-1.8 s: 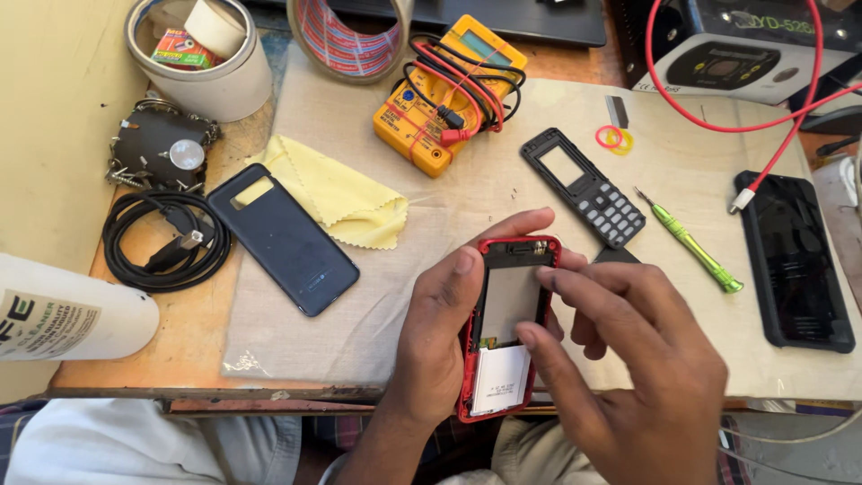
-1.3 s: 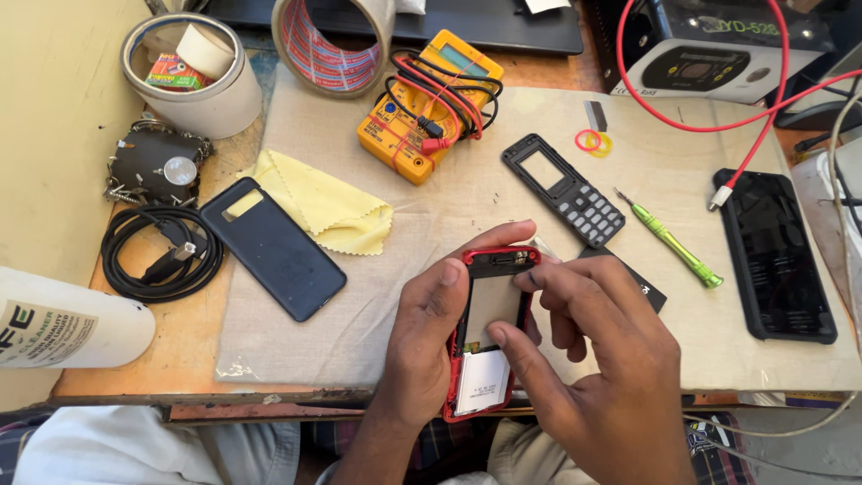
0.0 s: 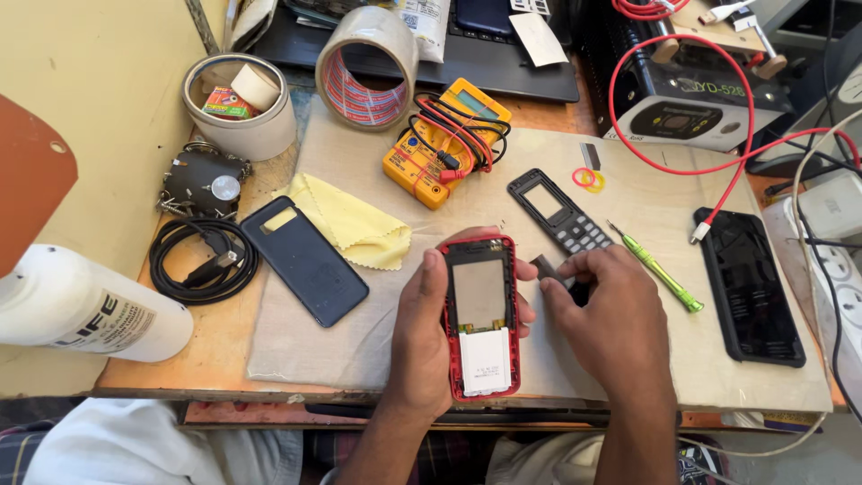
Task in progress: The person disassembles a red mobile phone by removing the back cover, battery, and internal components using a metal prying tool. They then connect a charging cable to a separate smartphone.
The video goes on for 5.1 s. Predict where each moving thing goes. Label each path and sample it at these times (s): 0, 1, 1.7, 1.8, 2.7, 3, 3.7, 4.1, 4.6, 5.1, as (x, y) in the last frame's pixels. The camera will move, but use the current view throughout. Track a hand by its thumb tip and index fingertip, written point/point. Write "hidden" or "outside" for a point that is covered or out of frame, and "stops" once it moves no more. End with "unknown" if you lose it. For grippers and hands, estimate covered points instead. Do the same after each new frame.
red mobile phone body: (481, 317) (485, 318) (490, 334) (491, 333) (490, 336) (493, 342) stops
flat metal prying tool: (548, 271) (533, 284) (542, 296) (540, 297) (532, 298) (543, 308) (540, 296) (536, 297) (541, 307) (541, 285)
black plastic inner phone cover: (478, 284) (485, 296) (490, 308) (493, 308) (493, 305) (496, 310) (500, 305) (502, 305) (496, 306) (504, 308)
white-backed LCD panel: (485, 361) (485, 358) (487, 375) (488, 373) (484, 378) (485, 385) (490, 373) (490, 373) (487, 383) (488, 382)
left hand: (423, 258)/(492, 237) (437, 276)/(495, 244) (443, 280)/(509, 259) (446, 280)/(507, 259) (463, 269)/(515, 271) (459, 267)/(526, 275) (463, 270)/(521, 249) (466, 269)/(523, 255) (453, 261)/(527, 260) (466, 260)/(537, 263)
right hand: (549, 289)/(566, 282) (537, 304)/(548, 293) (547, 306)/(557, 294) (544, 311)/(557, 302) (533, 311)/(542, 305) (562, 320)/(565, 312) (542, 314)/(547, 308) (539, 310)/(545, 303) (553, 315)/(554, 306) (559, 299)/(567, 280)

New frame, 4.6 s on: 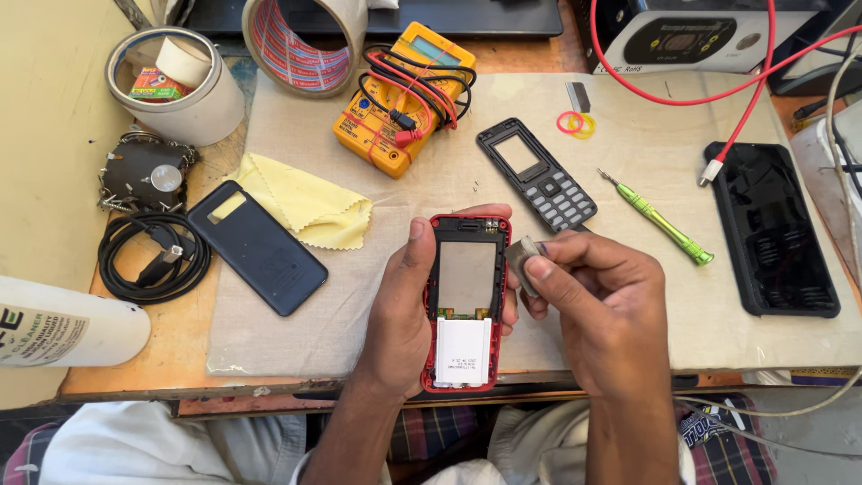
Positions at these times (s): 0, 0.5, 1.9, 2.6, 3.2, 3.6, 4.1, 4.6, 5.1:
red mobile phone body: (466, 304) (473, 303) (495, 307) (486, 308) (482, 306) (482, 305) (483, 308) (501, 298) (517, 296)
flat metal prying tool: (524, 263) (509, 237) (531, 224) (525, 220) (532, 201) (548, 217) stops
black plastic inner phone cover: (467, 267) (477, 267) (507, 277) (498, 276) (491, 272) (491, 273) (501, 281) (539, 354) (552, 402)
left hand: (410, 221)/(501, 212) (426, 219)/(512, 214) (471, 228)/(539, 255) (455, 224)/(535, 236) (442, 219)/(526, 243) (449, 222)/(523, 211) (462, 224)/(527, 215) (477, 248)/(547, 244) (475, 277)/(549, 276)
right hand: (538, 270)/(538, 260) (532, 250)/(535, 227) (556, 240)/(546, 217) (551, 228)/(540, 220) (557, 205)/(548, 195) (559, 236)/(551, 189) (531, 287)/(539, 230) (578, 372)/(594, 339) (625, 427)/(611, 407)

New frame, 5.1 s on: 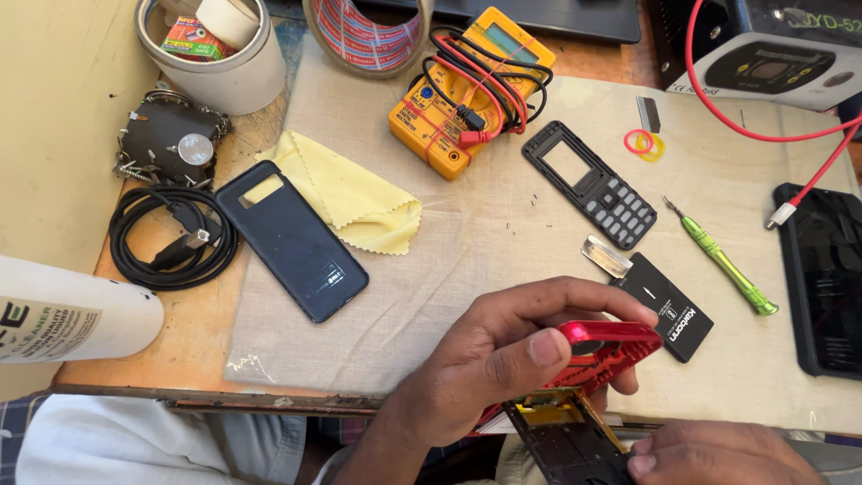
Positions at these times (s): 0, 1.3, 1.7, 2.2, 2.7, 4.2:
red mobile phone body: (586, 358) (582, 357) (581, 344) (573, 317) (563, 332) (540, 341)
black plastic inner phone cover: (568, 442) (612, 427) (628, 395) (613, 367) (636, 355) (631, 337)
white-backed LCD panel: hidden (523, 418) (527, 410) (526, 394) (522, 399) (531, 397)
left hand: (551, 337)/(616, 334) (548, 347)/(617, 313) (551, 319)/(614, 299) (565, 297)/(604, 265) (565, 289)/(606, 271) (581, 322)/(590, 260)
right hand: (644, 484)/(633, 460) (693, 412)/(702, 400) (695, 374)/(701, 354) (621, 401)/(682, 310) (664, 377)/(675, 280) (651, 370)/(660, 280)

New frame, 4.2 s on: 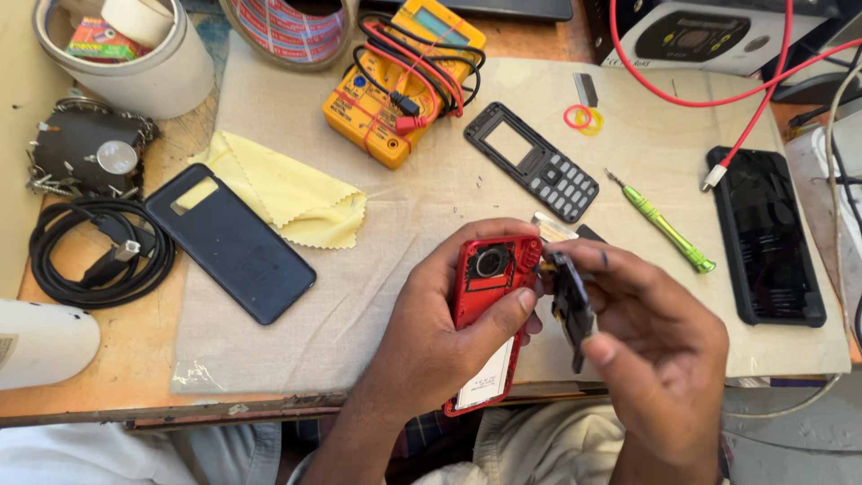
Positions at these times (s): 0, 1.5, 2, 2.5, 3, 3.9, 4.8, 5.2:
red mobile phone body: (490, 321) (478, 315) (483, 317) (479, 312) (450, 315) (457, 330) stops
black plastic inner phone cover: (570, 307) (567, 319) (557, 307) (557, 297) (428, 275) stops
white-backed LCD panel: (485, 376) (476, 367) (477, 367) (480, 365) (481, 348) (499, 308) (500, 325) (518, 314)
left hand: (526, 298)/(532, 237) (441, 234)/(511, 232) (425, 225)/(513, 237) (424, 222)/(510, 227) (369, 267)/(411, 226) (416, 413)/(376, 319) (409, 415)/(382, 325) (418, 409)/(385, 320)
right hand: (595, 337)/(598, 250) (598, 349)/(592, 273) (597, 341)/(577, 264) (596, 309)/(604, 255) (458, 395)/(509, 318) (497, 365)/(528, 293) (503, 350)/(548, 308) (534, 322)/(572, 296)

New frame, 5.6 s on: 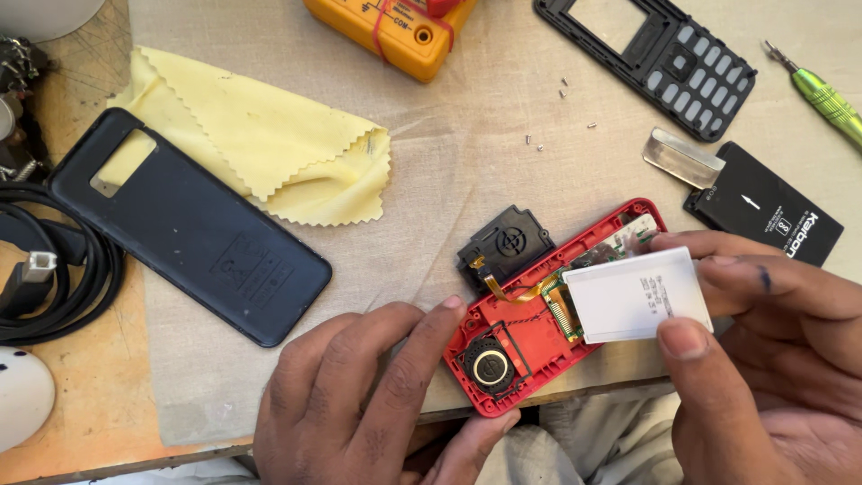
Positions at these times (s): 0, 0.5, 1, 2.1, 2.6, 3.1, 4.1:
red mobile phone body: (552, 307) (557, 307) (559, 305) (559, 306) (556, 304) (556, 304) (573, 323)
white-backed LCD panel: (637, 296) (641, 283) (648, 305) (642, 287) (638, 283) (635, 279) (690, 325)
left hand: (500, 413)/(446, 304) (500, 410)/(447, 304) (506, 407)/(451, 300) (505, 408)/(449, 302) (506, 414)/(446, 306) (492, 414)/(444, 313) (402, 413)/(437, 333)
right hand: (669, 310)/(721, 276) (677, 326)/(722, 268) (675, 321)/(713, 272) (714, 302)/(729, 244) (713, 289)/(730, 250) (693, 300)/(720, 263) (719, 379)/(740, 337)

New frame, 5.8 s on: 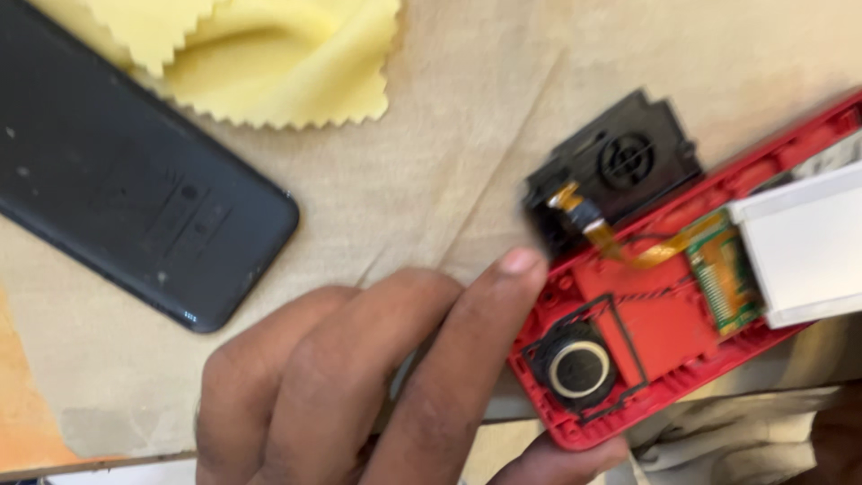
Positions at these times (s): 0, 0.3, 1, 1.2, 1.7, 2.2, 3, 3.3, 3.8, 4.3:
red mobile phone body: (700, 276) (690, 290) (726, 246) (706, 255) (667, 264) (656, 275) (669, 262) stops
white-backed LCD panel: hidden hidden hidden (774, 275) (739, 296) (736, 299) (735, 310) (738, 310) (738, 305) (735, 297)
left hand: (606, 432)/(512, 274) (637, 446)/(528, 252) (720, 331)/(700, 257) (668, 321)/(667, 278) (642, 356)/(582, 283) (605, 360)/(576, 296) (658, 338)/(584, 276) (663, 336)/(590, 269) (659, 333)/(591, 269) (629, 326)/(588, 278)

